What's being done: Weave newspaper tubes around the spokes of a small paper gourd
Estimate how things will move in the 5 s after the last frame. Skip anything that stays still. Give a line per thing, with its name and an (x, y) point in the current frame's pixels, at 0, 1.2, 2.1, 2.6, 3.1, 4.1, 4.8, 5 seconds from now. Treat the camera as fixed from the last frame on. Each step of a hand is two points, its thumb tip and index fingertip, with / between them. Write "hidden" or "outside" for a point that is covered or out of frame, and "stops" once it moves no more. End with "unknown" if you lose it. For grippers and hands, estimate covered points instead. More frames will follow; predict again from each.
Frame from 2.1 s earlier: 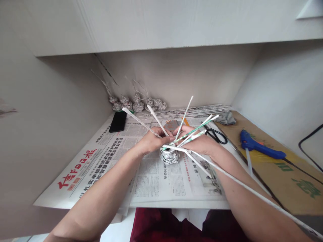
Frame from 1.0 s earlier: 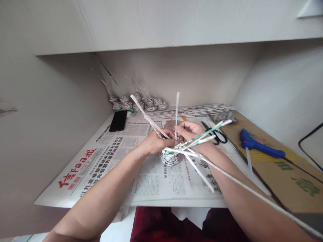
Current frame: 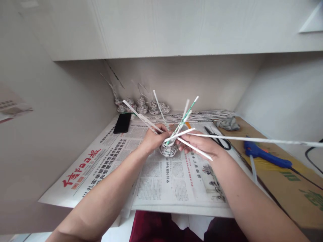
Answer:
woven newspaper gourd with long spokes: (169, 147) (173, 149) (173, 150) (172, 153) (171, 151) (172, 153) stops
left hand: (173, 133)/(167, 135) (178, 135)/(173, 136) (177, 138)/(176, 136) (175, 140)/(176, 139) (175, 135)/(174, 137) (173, 140)/(176, 137) (178, 142)/(177, 141) (179, 142)/(178, 142)
right hand: (179, 137)/(175, 138) (177, 134)/(179, 136) (177, 139)/(180, 141) (177, 142)/(177, 142) (177, 144)/(177, 143) (178, 144)/(178, 143) (178, 145)/(179, 145) (179, 147)/(179, 146)

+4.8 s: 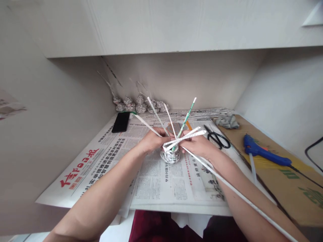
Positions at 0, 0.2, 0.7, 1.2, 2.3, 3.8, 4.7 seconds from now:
left hand: (177, 140)/(176, 139) (178, 141)/(176, 141) (178, 143)/(176, 141) (178, 146)/(174, 145) (172, 137)/(168, 136) (177, 134)/(170, 134) (179, 138)/(174, 137)
right hand: (177, 144)/(178, 144) (178, 146)/(178, 145) (177, 138)/(179, 138) (176, 138)/(177, 138) (177, 141)/(172, 137) (179, 137)/(177, 135) (176, 131)/(181, 133)

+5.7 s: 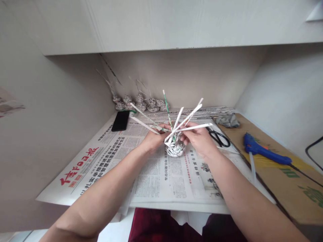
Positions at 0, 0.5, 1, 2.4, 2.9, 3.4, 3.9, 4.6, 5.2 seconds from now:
woven newspaper gourd with long spokes: (174, 146) (173, 150) (172, 150) (167, 148) (166, 148) (173, 146) stops
left hand: (176, 134)/(173, 132) (177, 137)/(173, 137) (178, 137)/(172, 138) (175, 136)/(168, 134) (176, 135)/(171, 132) (173, 144)/(177, 130) (169, 137)/(172, 131) (171, 141)/(172, 136) (169, 139)/(169, 138)
right hand: (178, 127)/(178, 128) (175, 133)/(176, 135) (174, 140)/(176, 138) (174, 146)/(176, 146) (172, 142)/(174, 143) (180, 136)/(179, 135) (181, 137)/(180, 136) (178, 139)/(179, 141) (177, 138)/(176, 139)

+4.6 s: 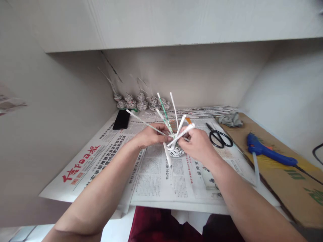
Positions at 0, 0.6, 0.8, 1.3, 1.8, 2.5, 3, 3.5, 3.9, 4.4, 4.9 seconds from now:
woven newspaper gourd with long spokes: (175, 147) (176, 148) (176, 148) (174, 149) (175, 150) (178, 152) (173, 139) (166, 136) (165, 133) (166, 139) (169, 143)
left hand: (173, 140)/(173, 135) (171, 138)/(171, 137) (175, 139)/(174, 137) (174, 138)/(173, 137) (178, 141)/(177, 139) (179, 139)/(178, 137) (169, 126)/(168, 126) (163, 122)/(162, 124) (159, 123)/(158, 123) (165, 127)/(165, 127) (171, 128)/(167, 129)
right hand: (180, 138)/(180, 140) (179, 137)/(178, 138) (178, 137)/(178, 140) (180, 135)/(178, 135) (180, 135)/(177, 137) (184, 127)/(180, 129) (181, 132)/(179, 135) (172, 138)/(172, 143) (172, 138)/(173, 143) (172, 135)/(172, 134) (165, 141)/(167, 135)

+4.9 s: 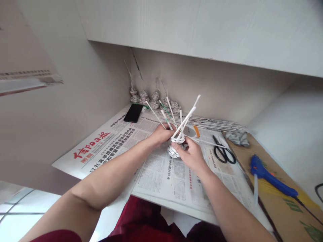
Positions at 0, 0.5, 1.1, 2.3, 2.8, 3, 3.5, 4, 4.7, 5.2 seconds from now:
woven newspaper gourd with long spokes: (176, 146) (178, 143) (178, 144) (180, 145) (181, 145) (181, 146) (181, 146) stops
left hand: (181, 133)/(177, 133) (181, 132)/(178, 132) (178, 134)/(181, 135) (183, 133)/(182, 134) (183, 134)/(181, 134) (184, 134)/(181, 134) (188, 135)/(181, 135) (188, 135)/(181, 135) (188, 137)/(187, 137) (190, 139)/(189, 139)
right hand: (174, 143)/(176, 138) (178, 141)/(178, 134) (186, 136)/(185, 136) (192, 135)/(191, 136) (192, 136)/(191, 138) (191, 136)/(190, 138) (190, 136)/(190, 137) (193, 136)/(190, 134) stops

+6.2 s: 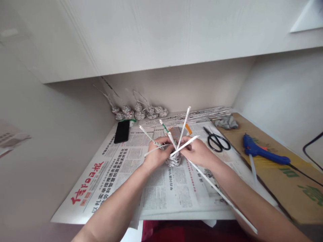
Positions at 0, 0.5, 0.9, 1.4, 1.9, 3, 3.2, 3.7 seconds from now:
left hand: (174, 145)/(176, 145) (173, 142)/(172, 136) (168, 149)/(172, 141) (169, 149)/(171, 144) (168, 149)/(169, 147) (176, 151)/(172, 151) (175, 152)/(172, 153) (175, 148)/(170, 149)
right hand: (179, 149)/(176, 146) (181, 147)/(180, 148) (180, 148)/(179, 147) (178, 150)/(176, 150) (177, 150)/(175, 152) (177, 150)/(175, 152) (176, 150)/(173, 154) (180, 147)/(180, 151)

